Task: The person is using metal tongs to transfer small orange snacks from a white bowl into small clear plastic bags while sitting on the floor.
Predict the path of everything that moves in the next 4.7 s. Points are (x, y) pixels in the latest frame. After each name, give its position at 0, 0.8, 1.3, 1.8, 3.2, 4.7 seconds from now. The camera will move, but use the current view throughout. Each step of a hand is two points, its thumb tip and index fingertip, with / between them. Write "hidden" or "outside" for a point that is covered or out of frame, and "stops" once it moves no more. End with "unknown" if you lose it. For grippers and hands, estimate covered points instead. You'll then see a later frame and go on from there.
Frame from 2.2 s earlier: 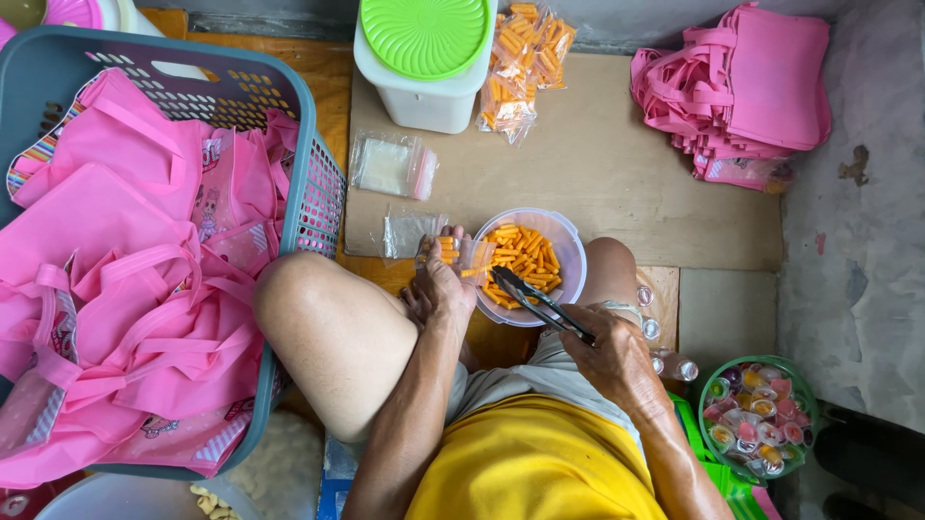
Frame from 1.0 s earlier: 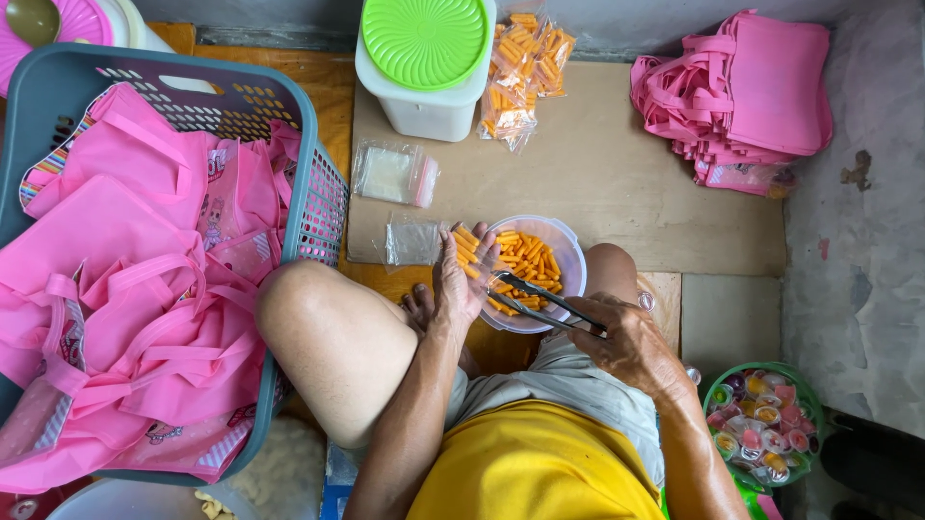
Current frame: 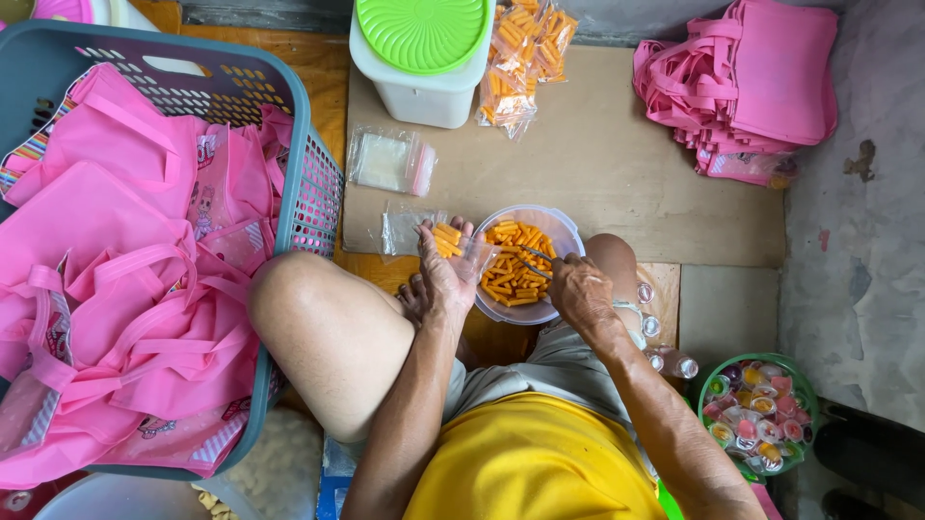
metal tongs: (536, 261) (553, 297) (521, 273) (530, 271) (512, 284) (527, 284)
left hand: (417, 228)/(430, 223) (413, 232)/(432, 222) (444, 219)/(447, 207) (428, 225)/(427, 221) (445, 219)/(439, 206) (467, 224)/(474, 214)
right hand: (555, 281)/(556, 275) (577, 326)/(577, 299) (540, 302)/(536, 275) (538, 292)/(540, 275) (550, 322)/(543, 305) (545, 316)/(548, 290)

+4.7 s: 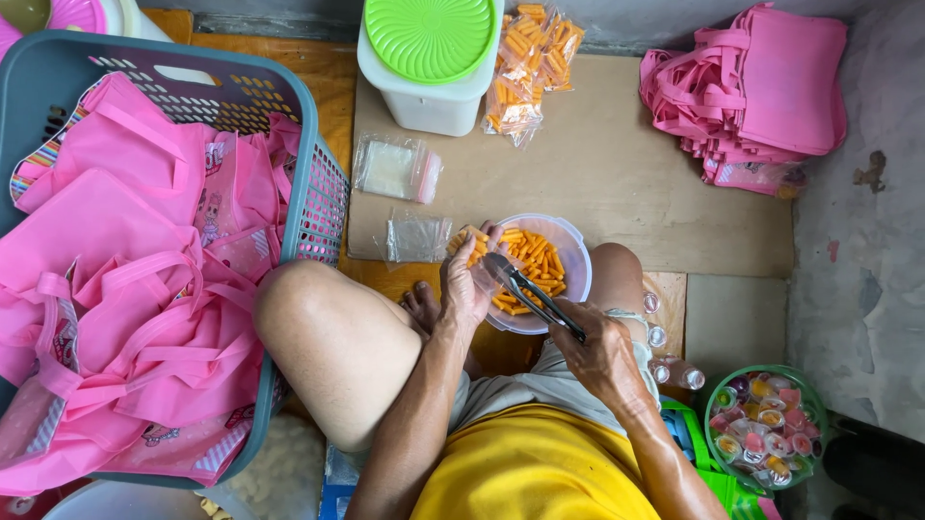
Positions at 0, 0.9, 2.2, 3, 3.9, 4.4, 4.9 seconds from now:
metal tongs: (532, 296) (523, 301) (565, 297) (558, 289) (523, 289) (531, 274) (550, 298)
left hand: (472, 234)/(480, 224) (462, 240)/(464, 236) (468, 242)/(468, 243) (469, 241)/(471, 242) (465, 234)/(471, 235) (487, 238)/(481, 235) (475, 238)/(477, 229)
right hand: (550, 328)/(552, 302) (531, 315)/(540, 302) (598, 305)/(592, 311) (585, 298)/(581, 303) (573, 317)/(553, 304) (574, 302)/(559, 288) (576, 301)/(566, 302)

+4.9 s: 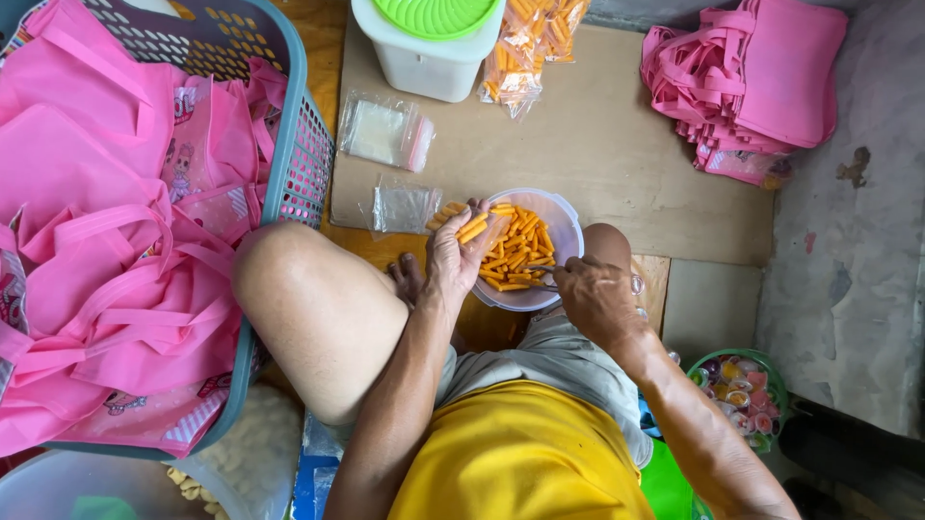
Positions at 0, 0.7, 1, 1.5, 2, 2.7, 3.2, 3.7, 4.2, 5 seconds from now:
metal tongs: (543, 277) (512, 278) (546, 269) (541, 265) (534, 260) (543, 235) stops
clear plastic bag of orange snacks: (467, 224) (466, 227) (468, 227) (471, 231) (475, 231) (482, 228) (530, 277) stops
left hand: (472, 211)/(473, 202) (469, 209)/(470, 208) (465, 206)/(470, 204) (472, 211)/(476, 210) (474, 209)/(476, 207) (478, 211)/(486, 197) (537, 254)/(545, 235) (532, 249)/(530, 245) (531, 251)/(524, 228) (536, 260)/(519, 226)
right hand: (572, 281)/(561, 282) (534, 290)/(545, 280) (595, 295)/(583, 285) (600, 298)/(580, 288) (585, 291)/(570, 276) (499, 251)/(514, 251) (562, 255)/(574, 232) (556, 257)/(565, 246) (557, 254)/(567, 248) (558, 258)/(572, 253)

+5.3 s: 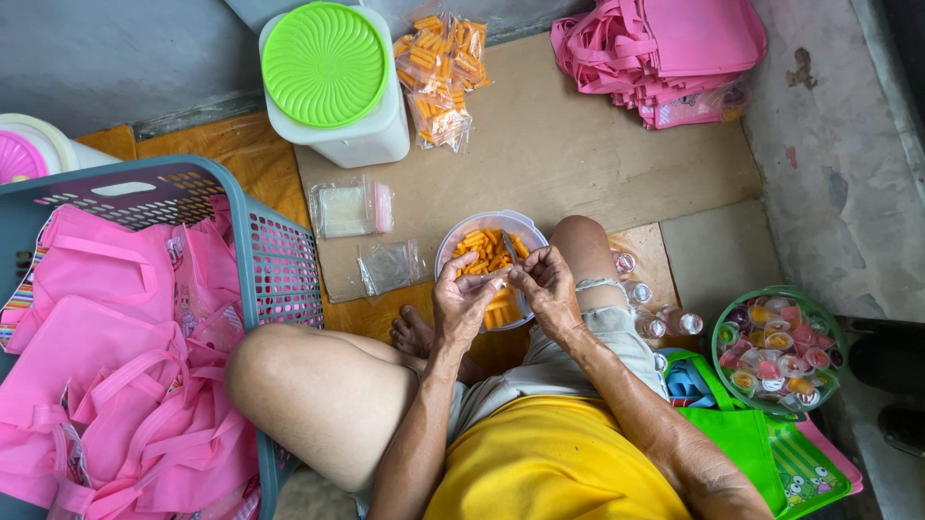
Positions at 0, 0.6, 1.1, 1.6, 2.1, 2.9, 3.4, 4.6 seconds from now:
clear plastic bag of orange snacks: (497, 298) (495, 297) (499, 291) (502, 308) (495, 301) (503, 305) (509, 302) (439, 54)
left hand: (501, 282)/(479, 253) (495, 281)/(477, 255) (482, 277)/(465, 258) (506, 290)/(491, 271) (483, 280)/(485, 287) (504, 280)/(481, 273) (493, 274)/(475, 273) (410, 264)/(419, 268)
right hand: (512, 272)/(525, 263) (509, 272)/(524, 269) (523, 267)/(541, 263) (504, 290)/(513, 275) (508, 281)/(523, 273) (515, 279)/(529, 270) (523, 269)/(519, 263) (437, 179)/(451, 163)

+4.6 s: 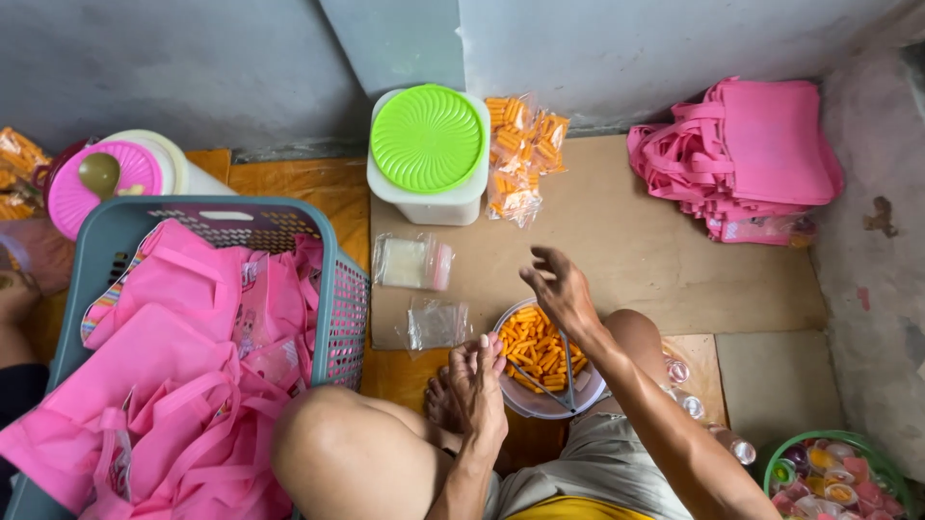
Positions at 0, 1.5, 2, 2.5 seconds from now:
metal tongs: (555, 378) (581, 345) (591, 354) (591, 401)
empty clear plastic bag: hidden (445, 322) (473, 294) (532, 342)
left hand: (481, 340)/(485, 343) (456, 335)/(453, 325) (487, 296)/(493, 290) (533, 368)/(501, 331)
right hand: (523, 265)/(532, 248) (611, 397)/(616, 359) (618, 402)/(615, 368) (622, 423)/(613, 390)

